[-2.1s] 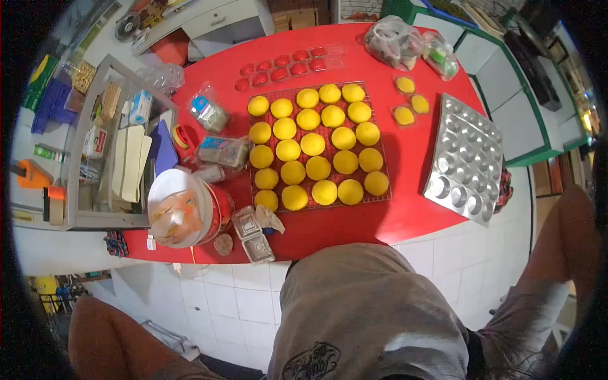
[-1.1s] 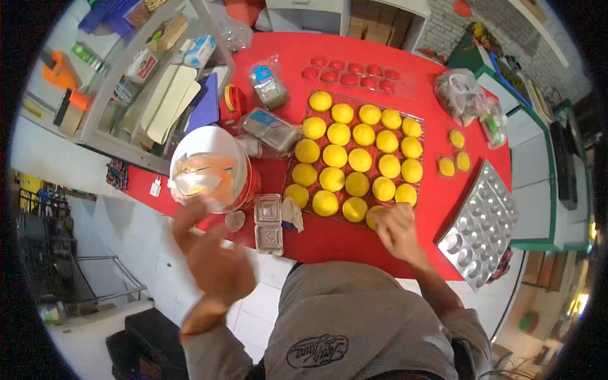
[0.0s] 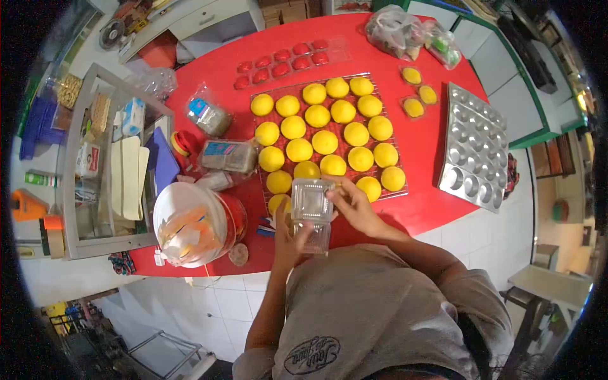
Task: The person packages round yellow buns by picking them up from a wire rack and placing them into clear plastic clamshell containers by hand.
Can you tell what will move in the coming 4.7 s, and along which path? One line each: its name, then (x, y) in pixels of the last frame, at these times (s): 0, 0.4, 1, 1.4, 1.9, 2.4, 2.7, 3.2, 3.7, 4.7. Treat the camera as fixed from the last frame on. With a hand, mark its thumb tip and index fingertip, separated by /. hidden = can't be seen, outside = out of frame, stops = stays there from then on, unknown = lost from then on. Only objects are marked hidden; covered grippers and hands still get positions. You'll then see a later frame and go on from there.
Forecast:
stack of clear plastic clamshell containers: (312, 217) (324, 210) (318, 208) (323, 196) (320, 201) (318, 200) (318, 205) (307, 240) (303, 269) (261, 255)
clear plastic clamshell container: hidden hidden hidden hidden hidden hidden hidden hidden (349, 196) (292, 243)
left hand: (308, 221)/(290, 199) (302, 192)/(332, 192) (294, 188)/(326, 191) (296, 174)/(332, 179) (297, 180)/(332, 185) (293, 180)/(326, 182) (293, 185)/(325, 188) (282, 232)/(301, 218) (279, 267)/(283, 255) (283, 253)/(285, 236)
right hand: (329, 196)/(321, 179) (337, 184)/(331, 168) (334, 179)/(330, 166) (339, 165)/(337, 154) (334, 169)/(335, 163) (326, 170)/(327, 164) (326, 171)/(326, 166) (335, 221)/(331, 216) (372, 187)/(368, 179) (291, 221)/(279, 213)

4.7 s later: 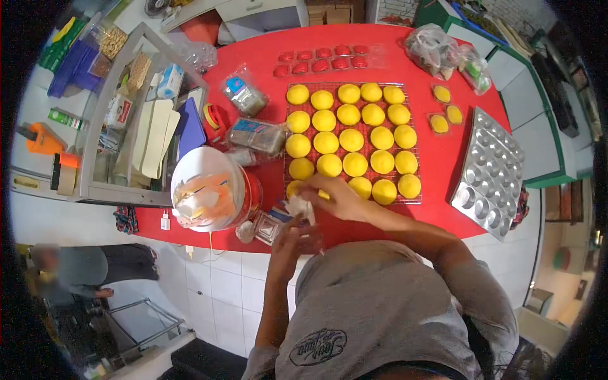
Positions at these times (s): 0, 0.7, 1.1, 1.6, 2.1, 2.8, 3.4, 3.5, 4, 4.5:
clear plastic clamshell container: (306, 223) (283, 216) (309, 199) (337, 179) (347, 152) (358, 160) (355, 159) (355, 158) (353, 149) (356, 149)
round yellow bun: (409, 186) (409, 186) (409, 186) (408, 185) (409, 184) (375, 170) (359, 173) (359, 172) (352, 164) (355, 163)
crumpled white tissue: (299, 206) (332, 204) (435, 165) (433, 171) stops
left hand: (295, 232)/(299, 218) (268, 222)/(276, 204) (297, 201)/(305, 182) (322, 174)/(328, 158) (330, 145)/(345, 136) (350, 150)/(360, 143) (346, 152)/(359, 144) (343, 150)/(360, 144) (331, 144)/(347, 134) (333, 142)/(348, 127)
right hand: (309, 202)/(300, 192) (346, 207)/(343, 197) (435, 179)/(443, 164) (401, 197)/(415, 171) (404, 195)/(415, 171) (380, 185)/(379, 153) (368, 187)/(361, 163) (368, 185)/(361, 162) (375, 178)/(374, 153) (379, 175)/(380, 153)

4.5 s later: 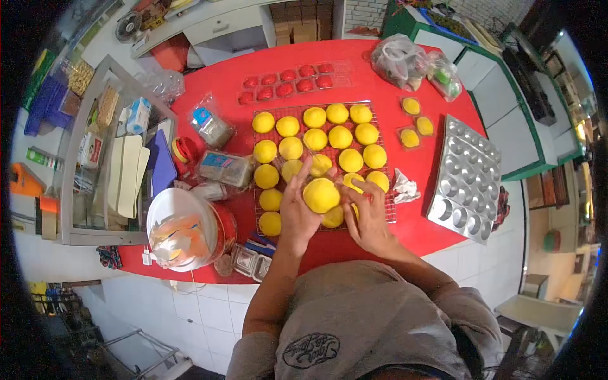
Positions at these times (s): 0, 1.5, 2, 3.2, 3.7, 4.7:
clear plastic clamshell container: (321, 182) (323, 197) (356, 202) (388, 166) (398, 150) (412, 147)
round yellow bun: (321, 196) (323, 198) (358, 214) (395, 178) (399, 164) (404, 138)
crumpled white tissue: (406, 188) (406, 188) (406, 188) (406, 188) (406, 188) (411, 233)
yellow bun in closed clear container: (409, 138) (409, 138) (409, 138) (408, 115) stops
yellow bun in closed clear container: (425, 126) (425, 126) (425, 126) (427, 112) stops
left hand: (297, 177)/(312, 159) (314, 189)/(324, 174) (345, 190)/(363, 189) (411, 186)/(399, 161) (400, 139)/(394, 144) (414, 220)/(409, 212)
right hand: (346, 206)/(345, 186) (351, 194)/(340, 185) (391, 208)/(388, 189) (410, 128)/(407, 111) (412, 137)/(404, 141) (425, 166)/(421, 163)

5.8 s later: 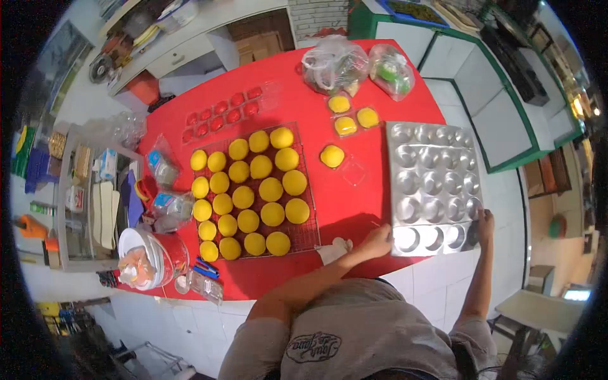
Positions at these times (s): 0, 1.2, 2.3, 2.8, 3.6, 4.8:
stack of clear plastic clamshell containers: (205, 286) (205, 286) (198, 259) (213, 262) (220, 260) (215, 257)
left hand: (391, 241)/(389, 237) (195, 284)/(191, 285) (181, 260)/(191, 242) (199, 256)/(214, 244) (215, 259)/(219, 242) (199, 246)/(223, 241)
right hand: (480, 212)/(478, 214) (261, 273)/(250, 268) (208, 260)/(209, 246) (239, 236)/(237, 226) (345, 149)/(363, 136) (214, 234)/(207, 223)

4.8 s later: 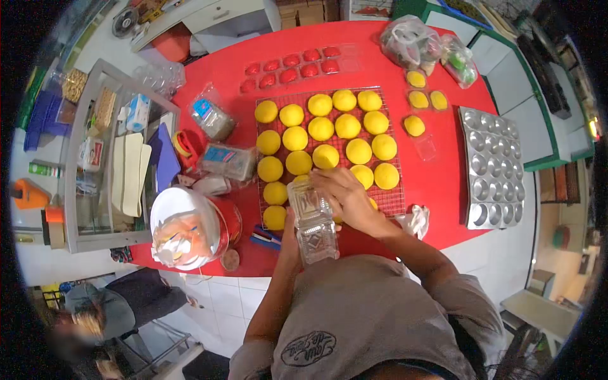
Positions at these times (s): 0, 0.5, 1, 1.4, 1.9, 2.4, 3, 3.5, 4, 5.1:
stack of clear plastic clamshell containers: (313, 222) (309, 237) (294, 249) (281, 259) (269, 253) (262, 241) (250, 251) (250, 251) (254, 250) (255, 255)
clear plastic clamshell container: hidden hidden hidden hidden (303, 256) (313, 237) (289, 251) (283, 257) (289, 245) (325, 226)
left hand: (289, 209)/(319, 203) (281, 220)/(315, 215) (270, 233)/(299, 225) (268, 249)/(287, 240) (261, 247)/(276, 240) (254, 227)/(243, 220) (276, 242)/(286, 242) (269, 246)/(277, 249) (241, 236)/(237, 235) (299, 220)/(329, 213)
right hand: (322, 193)/(315, 179) (317, 208)/(311, 197) (308, 229)/(307, 225) (305, 254)/(301, 252) (337, 230)/(337, 223) (343, 216)/(345, 208) (302, 254)/(299, 249) (304, 282)/(297, 278) (317, 249)/(314, 247) (378, 195)/(385, 177)

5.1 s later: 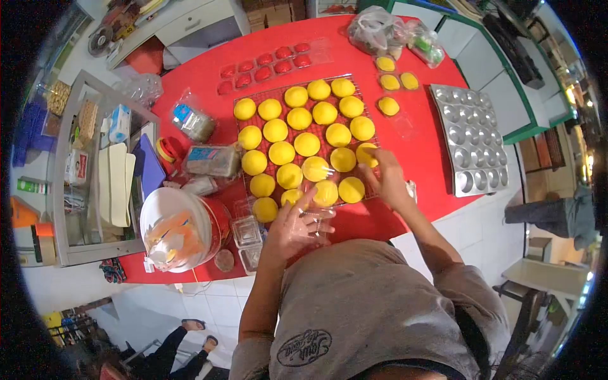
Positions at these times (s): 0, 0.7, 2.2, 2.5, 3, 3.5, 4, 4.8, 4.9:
clear plastic clamshell container: (315, 204) (306, 191) (312, 185) (310, 181) (303, 180) (295, 178) (298, 179) (356, 208) (367, 197)
round yellow bun: (368, 155) (366, 155) (315, 200) (314, 197) (309, 194) (302, 195) (307, 193) (357, 220) (368, 207)
left hand: (289, 200)/(317, 192) (285, 183)/(307, 172) (292, 181)/(313, 169) (291, 179)/(311, 164) (280, 182)/(299, 157) (271, 185)/(289, 155) (277, 183)/(301, 155) (334, 180)/(367, 189) (342, 176)/(376, 186)
right hand: (363, 169)/(366, 150) (363, 170)/(369, 141) (327, 212)/(317, 188) (338, 205)/(334, 188) (337, 211)/(333, 196) (333, 221)/(326, 196) (336, 218)/(325, 194) (372, 226)/(357, 199) (381, 212)/(373, 181)

